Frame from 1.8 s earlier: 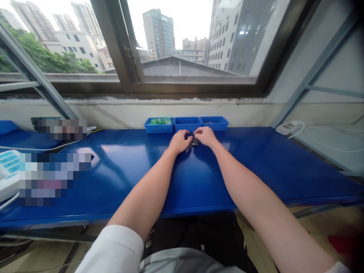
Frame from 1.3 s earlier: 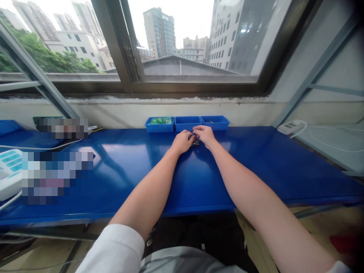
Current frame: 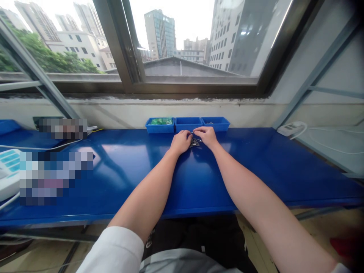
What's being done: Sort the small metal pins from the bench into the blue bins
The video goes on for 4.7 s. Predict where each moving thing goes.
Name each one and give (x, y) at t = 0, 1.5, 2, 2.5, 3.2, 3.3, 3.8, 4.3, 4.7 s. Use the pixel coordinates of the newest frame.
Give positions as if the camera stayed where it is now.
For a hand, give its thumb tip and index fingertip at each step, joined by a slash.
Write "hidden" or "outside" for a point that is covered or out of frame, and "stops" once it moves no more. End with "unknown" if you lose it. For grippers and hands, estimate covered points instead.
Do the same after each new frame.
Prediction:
left hand: (191, 135)/(191, 135) (195, 143)/(191, 139) (196, 143)/(193, 140) (196, 142)/(192, 138) (189, 135)/(191, 136) (188, 134)/(190, 136) (188, 133)/(190, 134) (186, 136)/(186, 130) (189, 137)/(187, 132)
right hand: (196, 132)/(193, 131) (198, 134)/(197, 133) (196, 138)/(196, 140) (196, 135)/(195, 138) (193, 132)/(193, 135) (193, 133)/(194, 134) (197, 131)/(195, 133) (208, 127)/(207, 123) (206, 133)/(209, 120)

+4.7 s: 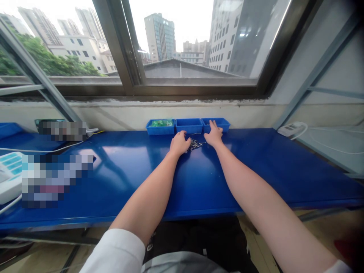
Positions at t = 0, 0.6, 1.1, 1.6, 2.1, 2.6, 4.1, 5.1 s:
left hand: (190, 139)/(187, 133) (192, 141)/(188, 133) (191, 141)/(188, 134) (191, 142)/(189, 133) (197, 140)/(194, 141) (192, 138)/(193, 140) (189, 139)/(186, 136) (201, 148)/(193, 138)
right hand: (207, 134)/(209, 121) (200, 143)/(196, 140) (199, 141)/(195, 141) (199, 140)/(194, 138) (197, 131)/(197, 129) (196, 133)/(195, 130) (196, 138)/(197, 125) (197, 138)/(195, 137)

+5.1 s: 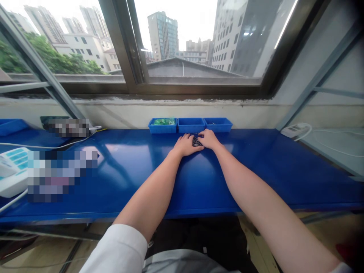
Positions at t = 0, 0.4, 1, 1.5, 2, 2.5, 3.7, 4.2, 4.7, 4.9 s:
left hand: (203, 148)/(195, 137) (200, 144)/(195, 138) (197, 142)/(195, 139) (192, 135)/(193, 137) (191, 134)/(192, 138) (192, 137)/(189, 133) (199, 144)/(195, 139) (199, 144)/(195, 139) (199, 144)/(196, 136) (196, 139)/(195, 134)
right hand: (199, 138)/(197, 136) (197, 138)/(196, 139) (198, 138)/(196, 139) (196, 131)/(197, 138) (198, 130)/(197, 132) (207, 127)/(210, 121) (195, 140)/(193, 141) (195, 140)/(193, 141) (195, 136)/(194, 139) (196, 134)/(196, 139)

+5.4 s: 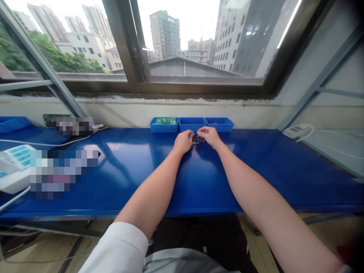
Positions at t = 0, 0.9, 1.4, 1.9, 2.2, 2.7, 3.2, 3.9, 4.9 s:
left hand: (193, 134)/(195, 135) (194, 138)/(190, 132) (202, 143)/(193, 135) (201, 145)/(194, 137) (201, 145)/(194, 138) (198, 138)/(196, 137) (194, 135)/(194, 133) (204, 145)/(192, 137) (199, 142)/(194, 139)
right hand: (197, 133)/(198, 133) (210, 130)/(214, 121) (201, 133)/(200, 130) (195, 139)/(193, 138) (196, 138)/(194, 140) (196, 132)/(196, 136) (197, 133)/(197, 133) (197, 138)/(200, 123) (201, 141)/(197, 139)

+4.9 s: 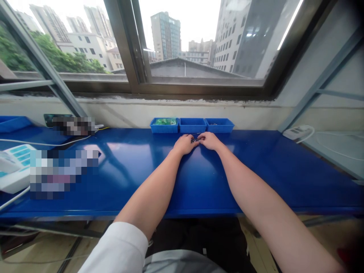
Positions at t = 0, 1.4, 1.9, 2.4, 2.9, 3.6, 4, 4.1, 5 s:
left hand: (199, 142)/(194, 139) (196, 137)/(196, 138) (193, 135)/(195, 136) (192, 136)/(189, 132) (193, 139)/(189, 135) (195, 140)/(192, 138) (194, 140)/(194, 141) stops
right hand: (201, 141)/(197, 140) (197, 136)/(197, 136) (196, 134)/(197, 135) (209, 130)/(208, 125) (200, 134)/(199, 125) (199, 134)/(197, 128) (195, 139)/(193, 139) (196, 139)/(193, 139) (197, 137)/(197, 140)

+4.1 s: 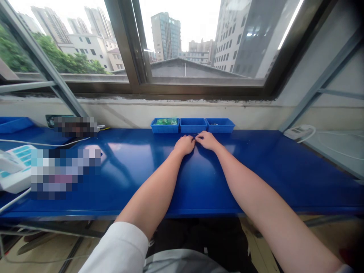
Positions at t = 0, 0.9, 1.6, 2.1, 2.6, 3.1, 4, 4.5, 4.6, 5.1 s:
left hand: (195, 140)/(195, 141) (194, 140)/(195, 138) (195, 137)/(195, 136) (194, 138)/(191, 133) (194, 139)/(191, 134) (196, 140)/(192, 136) (198, 142)/(193, 138) (198, 142)/(195, 137) (198, 142)/(197, 137) (199, 138)/(199, 139)
right hand: (196, 139)/(194, 140) (198, 137)/(198, 140) (198, 132)/(198, 134) (210, 129)/(208, 124) unknown

